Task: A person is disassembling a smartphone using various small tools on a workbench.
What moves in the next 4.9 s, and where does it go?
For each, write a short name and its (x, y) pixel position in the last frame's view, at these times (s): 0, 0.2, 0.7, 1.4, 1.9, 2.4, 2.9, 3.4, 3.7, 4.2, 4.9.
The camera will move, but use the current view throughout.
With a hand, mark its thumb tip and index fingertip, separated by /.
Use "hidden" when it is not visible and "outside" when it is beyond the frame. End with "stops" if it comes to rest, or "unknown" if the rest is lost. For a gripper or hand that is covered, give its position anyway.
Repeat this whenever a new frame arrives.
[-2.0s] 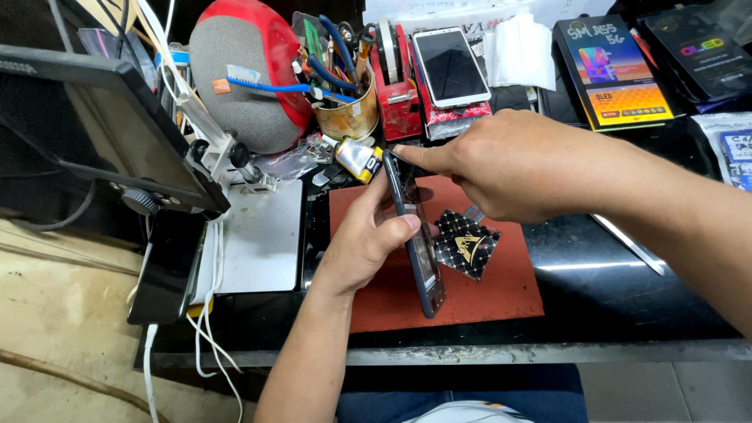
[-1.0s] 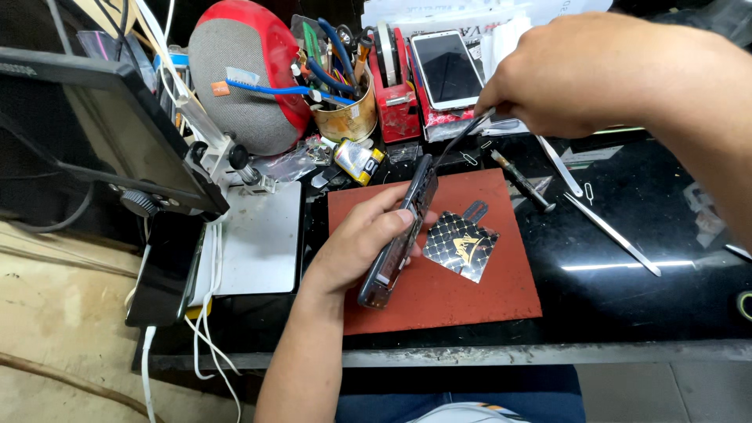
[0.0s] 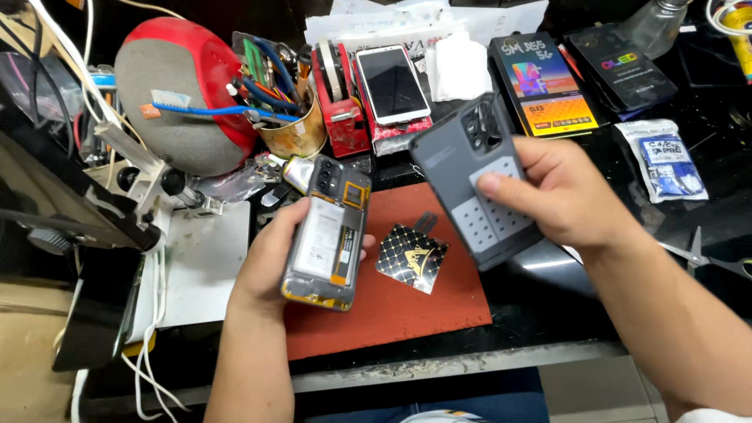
opened smartphone body with exposed battery: (328, 233) (348, 237) (351, 269) (338, 249) (328, 234) (325, 234) (320, 227) (323, 224) (321, 233) (325, 225) (331, 235)
gray phone back cover: (482, 182) (466, 206) (404, 218) (348, 245) (368, 257) (369, 259) (364, 257) (364, 257) (366, 257) (366, 259) (374, 265)
metal tweezers: (498, 175) (498, 175) (498, 175) (483, 144) (428, 210) (427, 215) (460, 180) (438, 203) (430, 203) (507, 138) (433, 210)
left hand: (309, 198)/(357, 211) (332, 215)/(350, 222) (356, 228)/(357, 178) (300, 204)/(371, 184) (328, 214)/(387, 185) (333, 214)/(391, 188) (328, 212)/(386, 184) (328, 212)/(387, 184) (338, 216)/(391, 190) (337, 212)/(394, 191) (347, 219)/(410, 223)
right hand: (485, 183)/(474, 178) (474, 208)/(463, 206) (423, 220)/(408, 199) (497, 160)/(491, 149) (436, 212)/(428, 203) (432, 217)/(424, 210) (466, 192)/(467, 176) (445, 209)/(440, 198) (444, 204)/(436, 198) (519, 149)/(499, 156) (443, 204)/(431, 200)

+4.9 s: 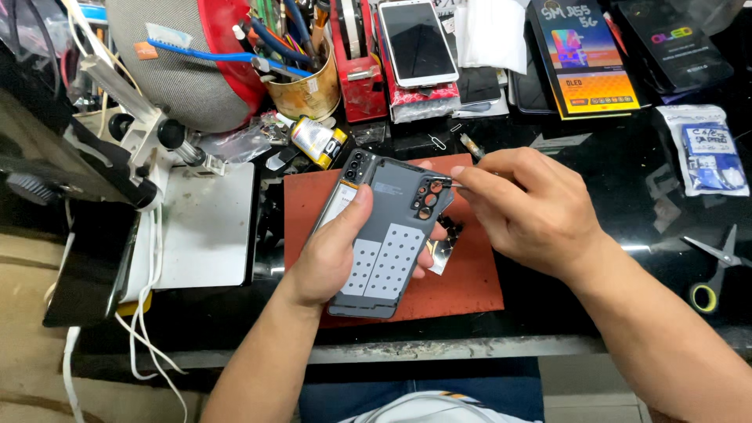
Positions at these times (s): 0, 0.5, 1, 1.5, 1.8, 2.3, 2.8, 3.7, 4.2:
metal tweezers: (461, 184) (484, 162) (470, 169) (458, 182) (468, 189) (462, 184) (454, 191) (533, 148) (560, 118)
left hand: (365, 187)/(431, 197) (360, 185)/(424, 171) (357, 185)/(424, 186) (365, 188)/(429, 198) (367, 189)/(431, 197) (368, 187)/(431, 199) (374, 188)/(432, 204) (369, 191)/(434, 200) (365, 188)/(437, 200)
right hand: (472, 179)/(459, 173) (496, 163)/(483, 168) (478, 178)/(475, 168) (471, 179)/(459, 175) (461, 195)/(468, 188) (458, 186)/(468, 181) (455, 201)/(466, 193) (536, 149)/(517, 154) (565, 115)/(541, 121)

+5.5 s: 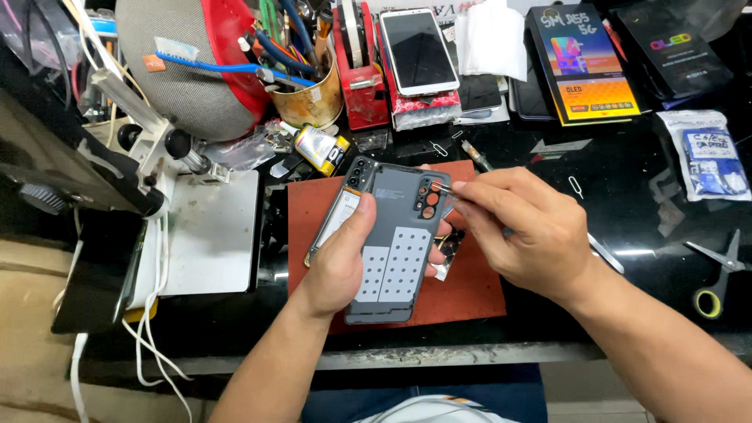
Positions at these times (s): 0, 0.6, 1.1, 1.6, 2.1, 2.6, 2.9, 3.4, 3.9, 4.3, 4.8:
opened smartphone body with exposed battery: (344, 214) (345, 215) (345, 213) (346, 212) hidden hidden hidden (365, 192) stops
gray phone back cover: (398, 244) (399, 245) (399, 246) (398, 246) (368, 222) (345, 211) (340, 209) (335, 205) (341, 209) (323, 203) (333, 206)
metal tweezers: (449, 190) (448, 191) (452, 187) (460, 176) (482, 174) (436, 223) (415, 241) (407, 238) (421, 264) (453, 237) (410, 249)
left hand: (367, 196)/(431, 197) (369, 200)/(433, 200) (371, 200)/(435, 200) (371, 199)/(433, 204) (313, 177)/(408, 183) (282, 180)/(366, 158) (277, 179)/(373, 161) (269, 181)/(367, 157) (275, 173)/(370, 162) (255, 173)/(345, 150) (267, 177)/(368, 161)
right hand: (458, 201)/(459, 188) (461, 199)/(460, 193) (465, 193)/(461, 189) (479, 177)/(474, 181) (492, 179)/(482, 160) (453, 231)/(429, 207) (425, 243)/(415, 234) (427, 237)/(414, 235) (436, 263)/(425, 264) (452, 252)/(443, 227) (417, 250)/(415, 240)

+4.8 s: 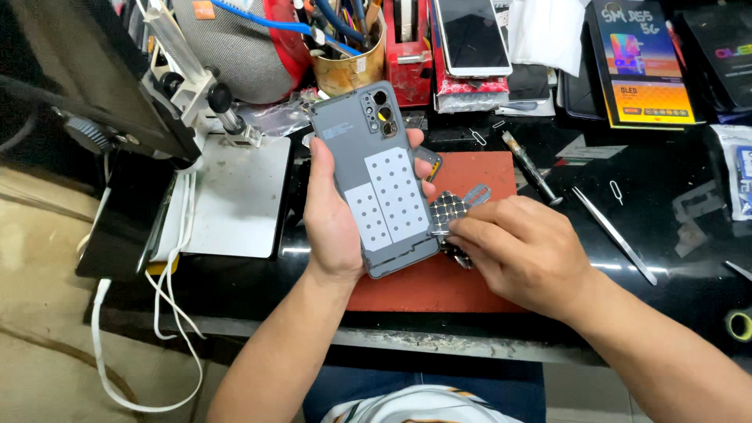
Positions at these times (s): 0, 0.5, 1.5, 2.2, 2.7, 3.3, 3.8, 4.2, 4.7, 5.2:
opened smartphone body with exposed battery: (428, 168) (428, 168) (428, 168) (428, 168) (428, 168) (428, 168) (459, 215) (457, 218) (446, 176) (403, 177)
gray phone back cover: (375, 180) (380, 181) (316, 159) (501, 128) (605, 113) (580, 127) (650, 157) (594, 172) stops
metal tweezers: (447, 234) (455, 236) hidden hidden hidden hidden hidden hidden (533, 208) (549, 206)
metal tweezers: (615, 235) (615, 235) (615, 235) (615, 235) (615, 235) (615, 235) (615, 235) (615, 235) (606, 225) (600, 218)
left hand: (312, 141)/(416, 137) (310, 141)/(415, 139) (238, 142)/(325, 97) (335, 144)/(367, 100) (384, 150)/(395, 139) (385, 150)/(390, 136) (396, 226)/(355, 175) (407, 193)/(380, 175) (390, 159)/(381, 139) (391, 169)/(378, 130)
right hand: (453, 235)/(454, 225) (470, 232)/(461, 254) (447, 297)/(452, 288) (528, 173)/(519, 161) (631, 139)/(623, 134) (605, 160)/(599, 159) (677, 175)/(672, 167) (618, 195)/(581, 152) (534, 219)/(521, 193) (618, 246)/(623, 227)

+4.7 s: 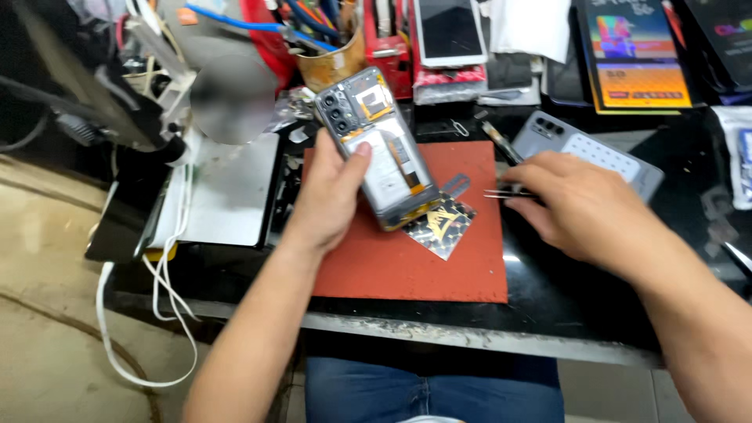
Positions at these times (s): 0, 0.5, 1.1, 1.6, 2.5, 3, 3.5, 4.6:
opened smartphone body with exposed battery: (377, 149) (355, 150) (350, 182) (368, 205) (373, 218) (374, 223) (380, 228) (382, 239)
metal tweezers: (517, 195) (536, 193) (536, 193) hidden hidden hidden hidden hidden
metal tweezers: (601, 216) (598, 207) (654, 211) (457, 186) (413, 182) (414, 185) (423, 187) (427, 194)
left hand: (365, 147)/(359, 128) (360, 155)/(350, 119) (347, 170)/(365, 130) (371, 182)/(390, 161) (378, 190)/(406, 174) (380, 192)/(407, 178) (386, 197)/(413, 185) (394, 209)/(421, 203)
right hand: (514, 205)/(503, 179) (619, 236)/(624, 216) (666, 229)/(662, 219) (485, 200)/(478, 183) (452, 186)/(437, 183) (455, 193)/(433, 183) (467, 192)/(447, 186) (470, 202)/(454, 191)

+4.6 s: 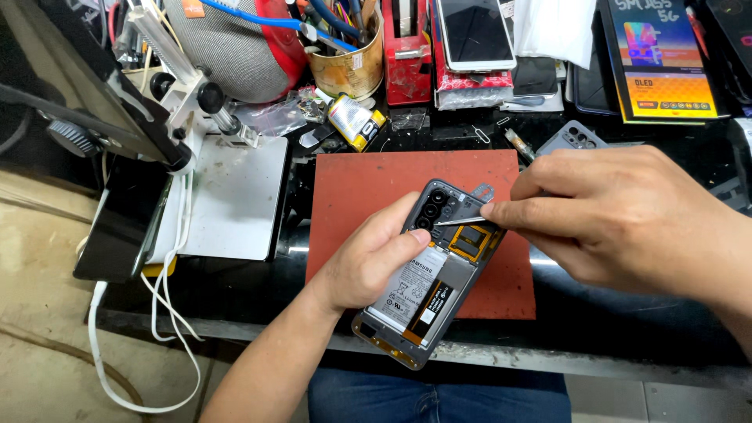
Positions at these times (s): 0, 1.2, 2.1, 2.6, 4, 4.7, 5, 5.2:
opened smartphone body with exposed battery: (429, 274) (433, 281) (434, 293) (435, 289) (435, 267) (431, 253) stops
metal tweezers: (472, 220) (490, 229) (459, 244) (458, 237) (424, 227) (417, 208) (411, 208) (423, 180)
left hand: (429, 232)/(454, 223) (447, 256)/(455, 233) (454, 269)/(475, 235) (451, 263)/(471, 236) (445, 244)/(446, 216) (432, 233)/(440, 191) (429, 233)/(437, 188) (430, 234)/(434, 197)
right hand: (516, 228)/(497, 214) (506, 216)/(464, 190) (494, 236)/(475, 215) (494, 230)/(474, 208) (453, 234)/(451, 192) (443, 218)/(422, 165) (440, 220)/(424, 165) (441, 197)/(425, 170)

